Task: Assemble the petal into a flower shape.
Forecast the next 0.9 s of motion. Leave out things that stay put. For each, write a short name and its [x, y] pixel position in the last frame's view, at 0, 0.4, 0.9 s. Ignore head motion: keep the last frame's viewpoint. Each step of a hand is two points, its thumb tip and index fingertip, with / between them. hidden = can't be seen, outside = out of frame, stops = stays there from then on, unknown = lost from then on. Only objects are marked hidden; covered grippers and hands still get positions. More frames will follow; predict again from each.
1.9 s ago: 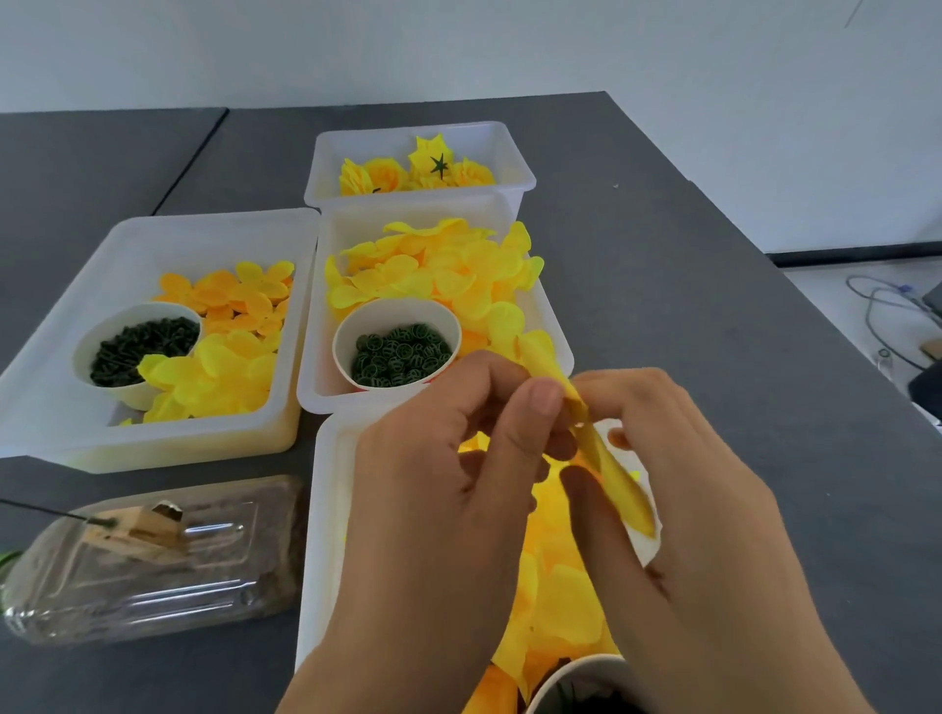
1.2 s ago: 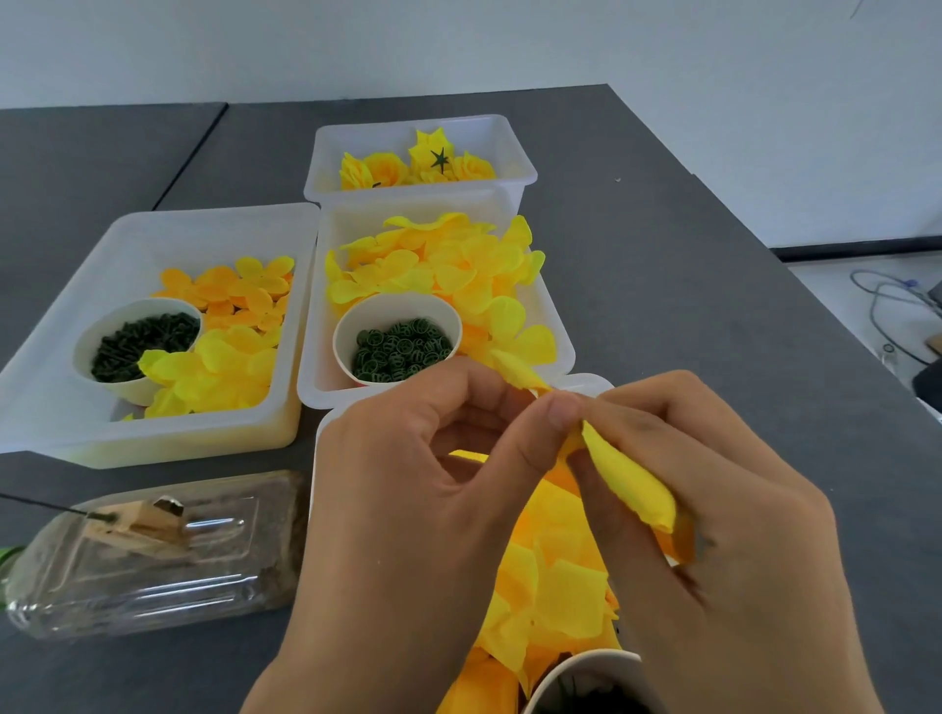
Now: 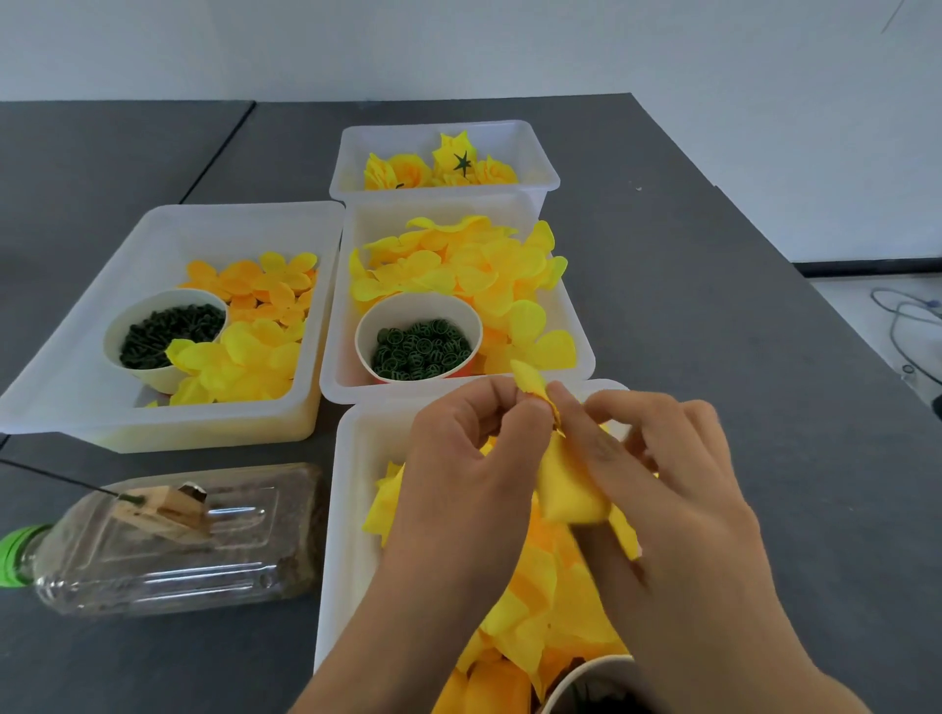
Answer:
yellow four-lobed fabric petal stack: [562, 456] [577, 443] [600, 455]
left hand: [550, 405]/[580, 428] [603, 440]/[581, 460] [544, 449]/[549, 469]
right hand: [561, 479]/[543, 392] [604, 457]/[562, 418] [632, 422]/[615, 450]

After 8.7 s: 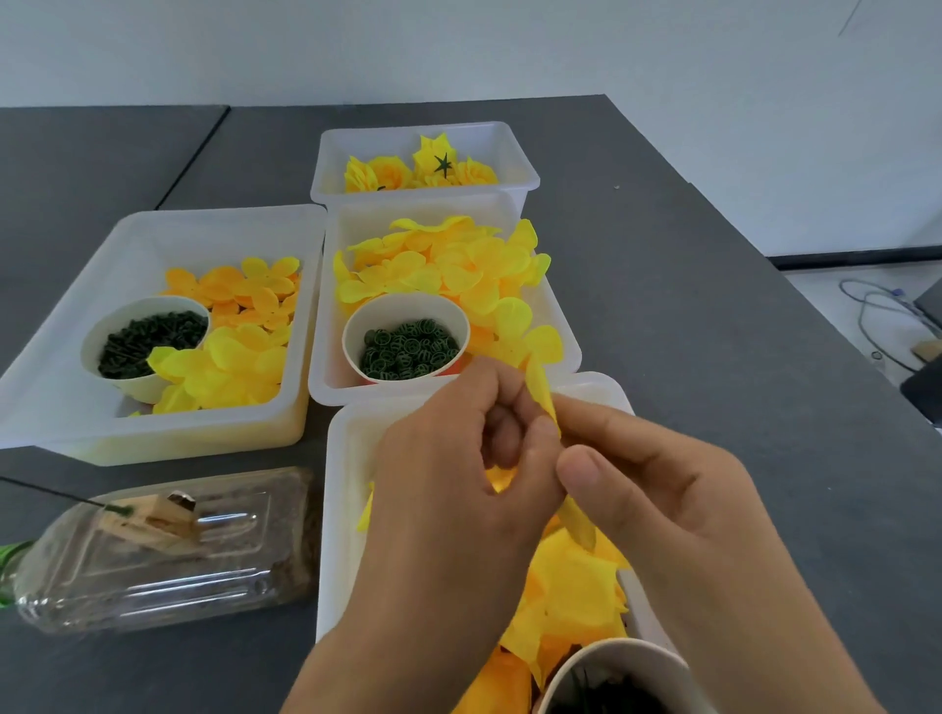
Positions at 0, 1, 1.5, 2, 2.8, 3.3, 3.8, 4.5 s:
yellow four-lobed fabric petal stack: [556, 442] [665, 399] [746, 415] [716, 400] [600, 458] [613, 486] [602, 459] [609, 465]
yellow fabric petal layer: hidden [511, 405] [544, 430] [620, 511] hidden hidden hidden hidden
left hand: [553, 417]/[548, 447] [463, 428]/[485, 470] [493, 400]/[495, 446] [613, 465]/[629, 437] [648, 411]/[634, 404] [638, 437]/[612, 431] [579, 395]/[586, 434] [603, 406]/[612, 426]
right hand: [547, 476]/[525, 450] [712, 406]/[686, 435] [810, 398]/[767, 417] [767, 372]/[725, 405] [640, 466]/[582, 467] [624, 465]/[590, 393] [648, 461]/[580, 398] [660, 460]/[589, 399]

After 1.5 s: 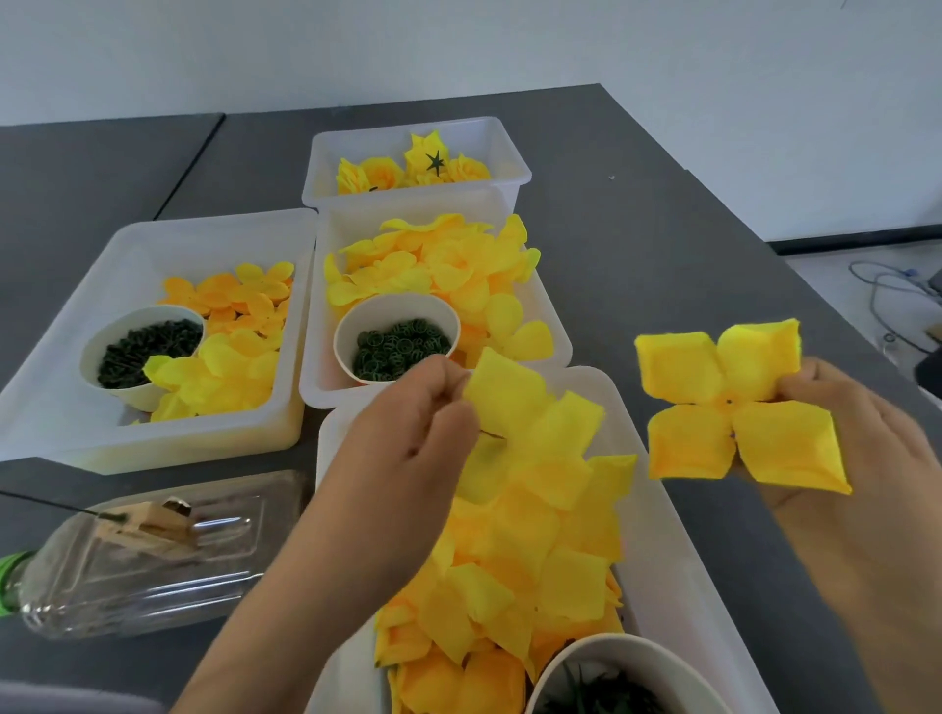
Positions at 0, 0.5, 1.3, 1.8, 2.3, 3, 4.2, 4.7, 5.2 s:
yellow four-lobed fabric petal stack: [733, 405] [702, 390] [571, 453] [586, 481] [575, 454] [578, 460] [615, 474] [683, 435] [739, 402]
yellow fabric petal layer: [523, 427] [603, 506] hidden hidden hidden hidden hidden hidden hidden
yellow fabric petal layer: hidden hidden hidden hidden hidden hidden hidden [515, 396] [532, 461]
left hand: [471, 399]/[474, 445] [594, 459]/[613, 430] [619, 404]/[607, 398] [610, 431]/[584, 426] [555, 390]/[560, 429] [567, 401]/[584, 421] [580, 437]/[578, 445] [452, 414]/[488, 391] [487, 431]/[502, 448]
right hand: [796, 386]/[756, 406] [751, 360]/[711, 395] [606, 461]/[555, 463] [597, 460]/[563, 388] [618, 455]/[553, 394] [628, 454]/[559, 395] [601, 443]/[569, 447] unknown

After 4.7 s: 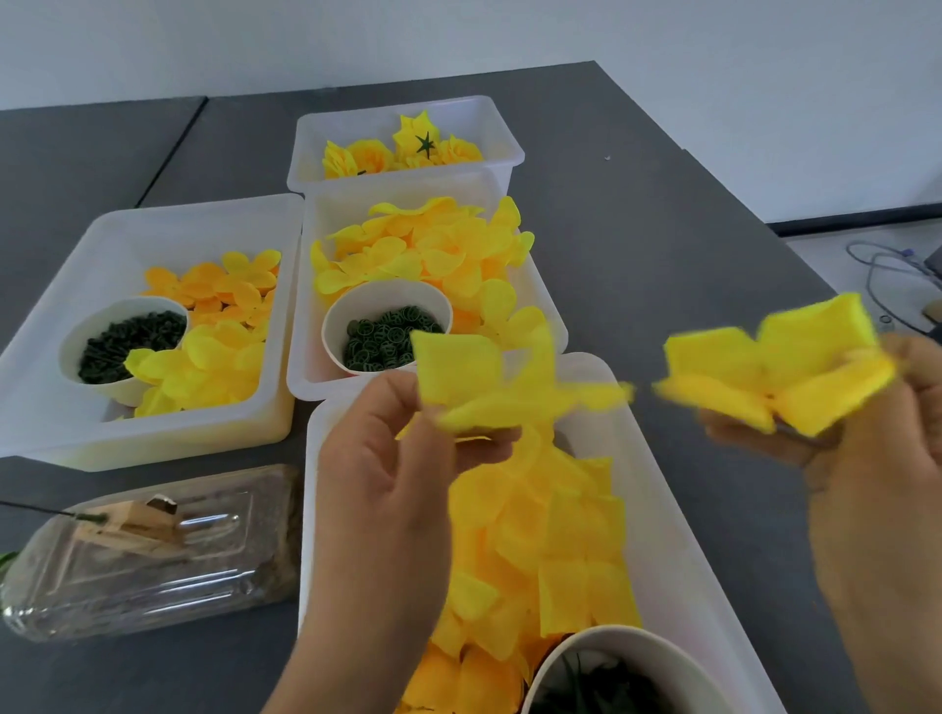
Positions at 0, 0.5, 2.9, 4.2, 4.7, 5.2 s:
yellow four-lobed fabric petal stack: [683, 423] [741, 388] [724, 374] hidden hidden hidden
yellow fabric petal layer: [508, 386] [526, 453] hidden hidden hidden hidden
left hand: [442, 405]/[479, 380] [479, 422]/[495, 439] [442, 452]/[434, 466] unknown

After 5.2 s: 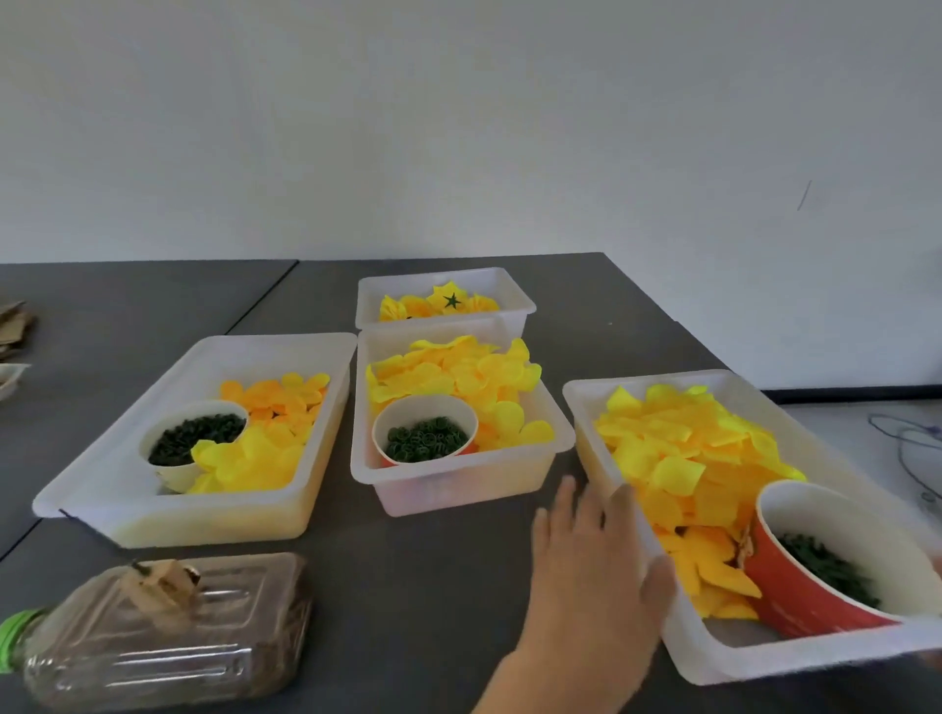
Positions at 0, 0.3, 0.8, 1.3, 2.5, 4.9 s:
white tray of rounded petals with cup of green rings: [456, 412] [439, 426] [417, 444] [421, 458] hidden [409, 445]
white tray of finished yellow flowers: [443, 300] [443, 300] [443, 300] hidden hidden [423, 322]

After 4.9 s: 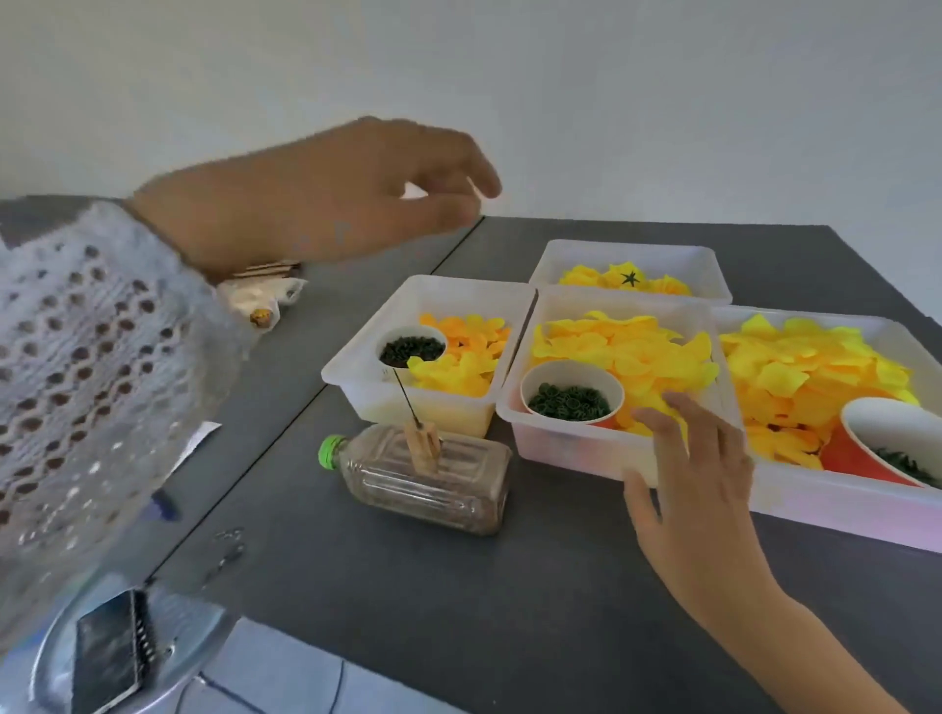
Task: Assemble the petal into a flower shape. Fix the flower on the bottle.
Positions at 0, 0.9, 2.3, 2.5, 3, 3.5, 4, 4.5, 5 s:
green-capped plastic bottle with wooden block and wire: [422, 476] [627, 572] [637, 551] [637, 551] [623, 553] [623, 556] [624, 557] [630, 559] [632, 561]
small dark green plastic flower piece: hidden hidden hidden [440, 328] [637, 397] [672, 422] [680, 431] [677, 439] [662, 487]
left hand: [472, 216]/[489, 208] [566, 530]/[542, 494] [424, 352]/[420, 345] [447, 325]/[444, 324] [635, 409]/[651, 406] [669, 435]/[680, 424] [690, 440]/[687, 437] [682, 444]/[685, 438] [663, 489]/[675, 485]
right hand: [631, 481]/[640, 418] [673, 637]/[679, 522] [808, 566]/[774, 523] [810, 569]/[775, 538] [683, 511]/[659, 494] [677, 522]/[656, 499] [676, 520]/[656, 500] [680, 523]/[662, 508] [673, 557]/[661, 522]

